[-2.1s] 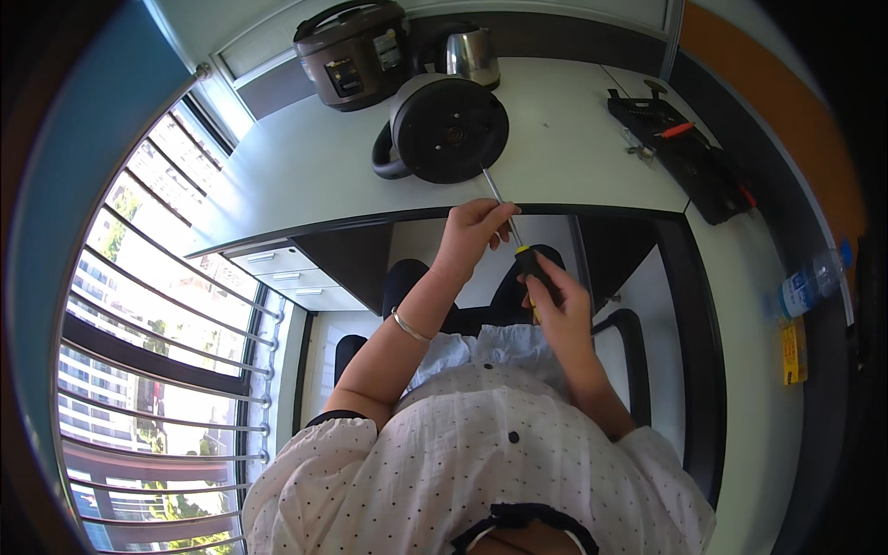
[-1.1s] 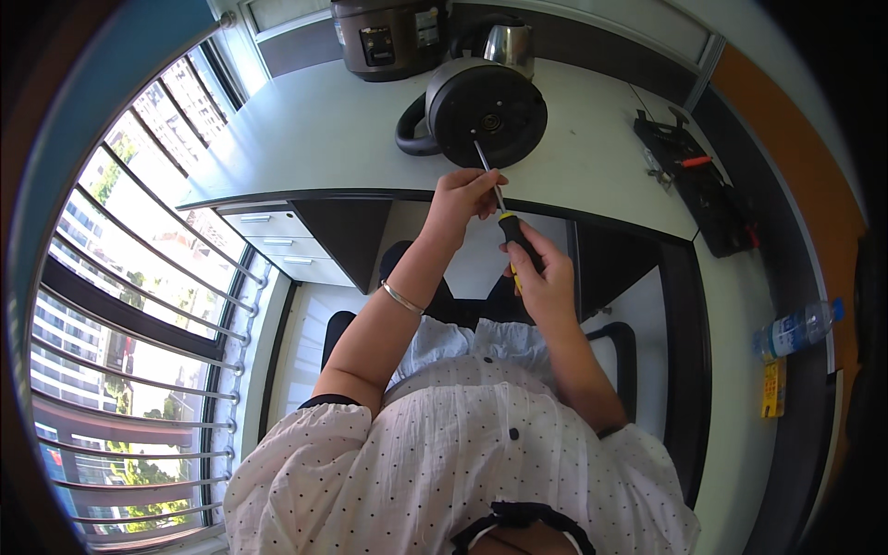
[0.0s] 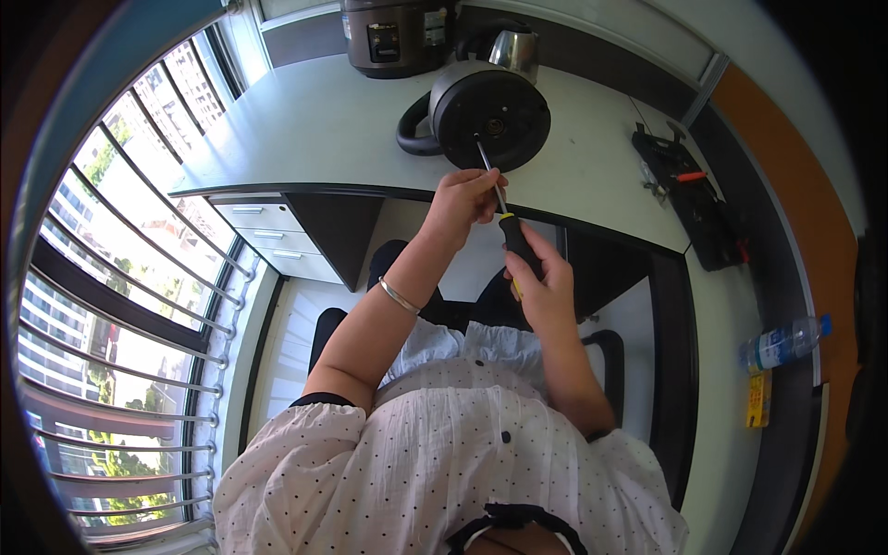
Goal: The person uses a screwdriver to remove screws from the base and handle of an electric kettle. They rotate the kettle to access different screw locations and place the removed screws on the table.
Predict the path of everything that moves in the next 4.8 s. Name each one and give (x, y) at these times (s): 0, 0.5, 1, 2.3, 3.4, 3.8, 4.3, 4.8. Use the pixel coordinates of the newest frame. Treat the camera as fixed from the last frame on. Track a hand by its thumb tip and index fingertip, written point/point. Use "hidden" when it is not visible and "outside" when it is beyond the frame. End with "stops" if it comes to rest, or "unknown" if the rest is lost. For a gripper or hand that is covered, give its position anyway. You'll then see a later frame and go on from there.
black and yellow screwdriver: (506, 216) (506, 219) (506, 217) (509, 212) (519, 211) (529, 211) (532, 205) (530, 204)
left hand: (494, 169)/(501, 184) (494, 171)/(502, 186) (494, 171)/(502, 185) (456, 154)/(427, 140) (461, 149)/(435, 103) (463, 150)/(437, 103) (460, 150)/(434, 105) (516, 166)/(501, 183)
right hand: (507, 256)/(513, 228) (507, 260)/(515, 233) (507, 261)/(515, 232) (522, 253)/(517, 209) (524, 263)/(527, 209) (534, 250)/(534, 224) (550, 249)/(543, 208) (545, 250)/(540, 206)

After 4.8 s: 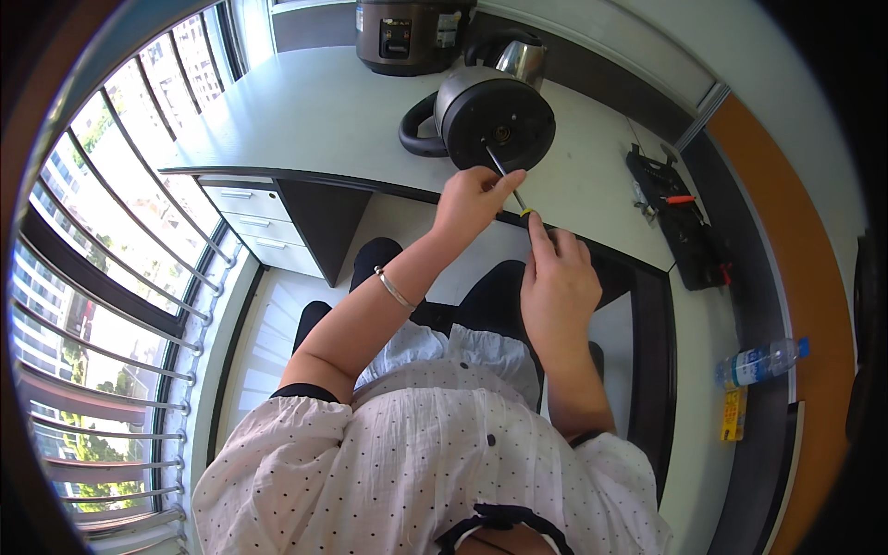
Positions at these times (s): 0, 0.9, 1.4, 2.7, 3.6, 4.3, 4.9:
black and yellow screwdriver: (527, 214) (509, 210) (493, 213) (487, 212) (485, 214) (491, 218) (495, 221)
left hand: (517, 176)/(500, 191) (493, 153)/(496, 178) (490, 153)/(492, 175) (485, 155)/(492, 173) (484, 157)/(489, 172) (485, 156)/(491, 172) (484, 159)/(497, 173)
right hand: (539, 259)/(539, 216) (509, 273)/(534, 232) (490, 276)/(503, 232) (474, 279)/(492, 231) (475, 279)/(492, 229) (485, 278)/(493, 238) (483, 278)/(509, 235)

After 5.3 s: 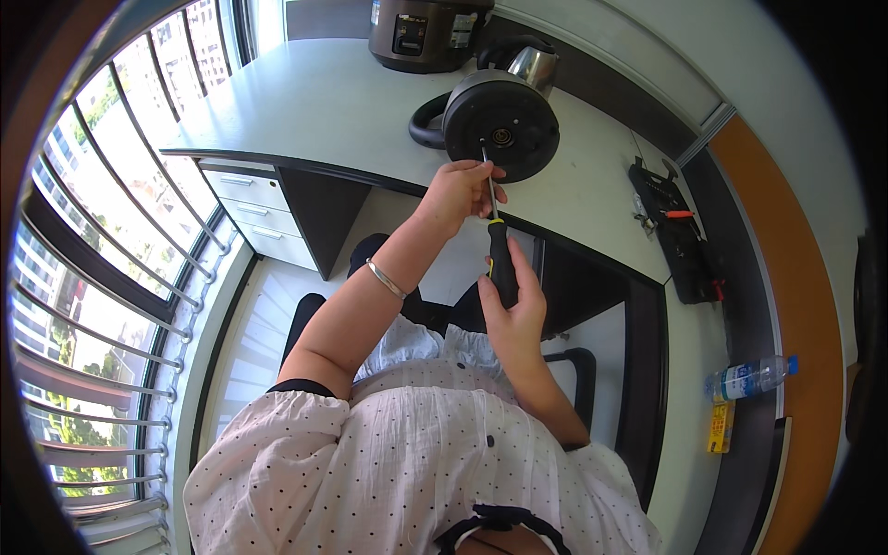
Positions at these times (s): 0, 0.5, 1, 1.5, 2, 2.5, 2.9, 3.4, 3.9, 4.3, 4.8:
black and yellow screwdriver: (497, 223) (495, 221) (490, 219) (487, 216) (487, 216) (491, 218) (491, 218) (483, 221) (504, 240) (513, 249) (529, 249)
left hand: (488, 162)/(500, 177) (488, 160)/(500, 176) (493, 159)/(493, 175) (483, 156)/(495, 172) (485, 155)/(490, 170) (481, 155)/(495, 170) (486, 154)/(492, 169) (485, 156)/(492, 171) (495, 165)/(481, 166) (479, 150)/(471, 138) (470, 144)/(464, 140)
right hand: (483, 280)/(509, 239) (482, 278)/(509, 238) (479, 279)/(501, 234) (470, 277)/(497, 240) (483, 290)/(493, 242) (479, 273)/(497, 243) (490, 286)/(487, 252) (480, 289)/(501, 244) (483, 286)/(505, 268) (490, 297)/(512, 280) (500, 296)/(530, 280)

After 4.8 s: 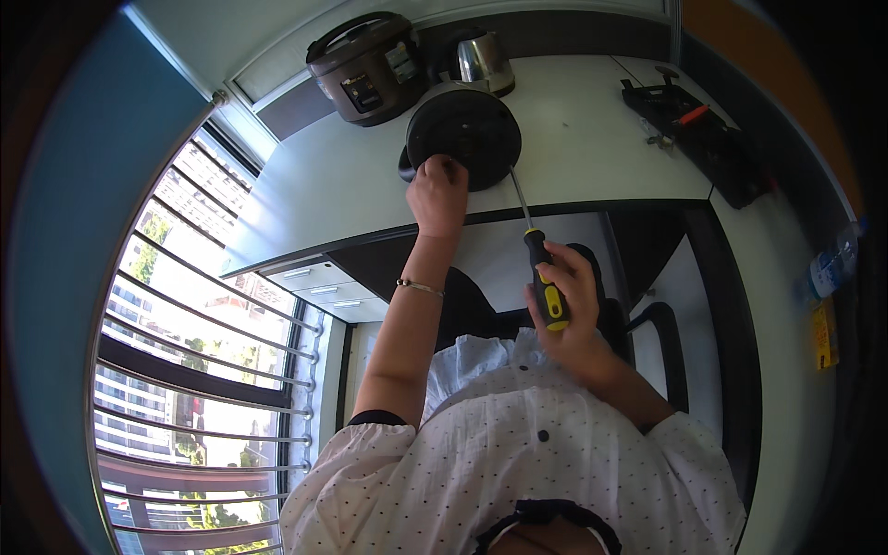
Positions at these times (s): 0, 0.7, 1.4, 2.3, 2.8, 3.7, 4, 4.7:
black and yellow screwdriver: (533, 236) (595, 215) (618, 215) (597, 210) (586, 171) (621, 167) (638, 173) (630, 185)
left hand: (454, 162)/(446, 162) (539, 182)/(533, 179) (544, 163)/(547, 160) (521, 190)/(525, 166) (438, 182)/(413, 155) (579, 170)/(576, 141) (582, 158)/(571, 134) (557, 191)/(555, 172)
right hand: (529, 291)/(541, 266) (580, 262)/(601, 241) (597, 260)/(623, 239) (587, 245)/(608, 221) (576, 199)/(593, 178) (629, 179)/(642, 170) (648, 185)/(661, 177) (642, 222)/(662, 203)

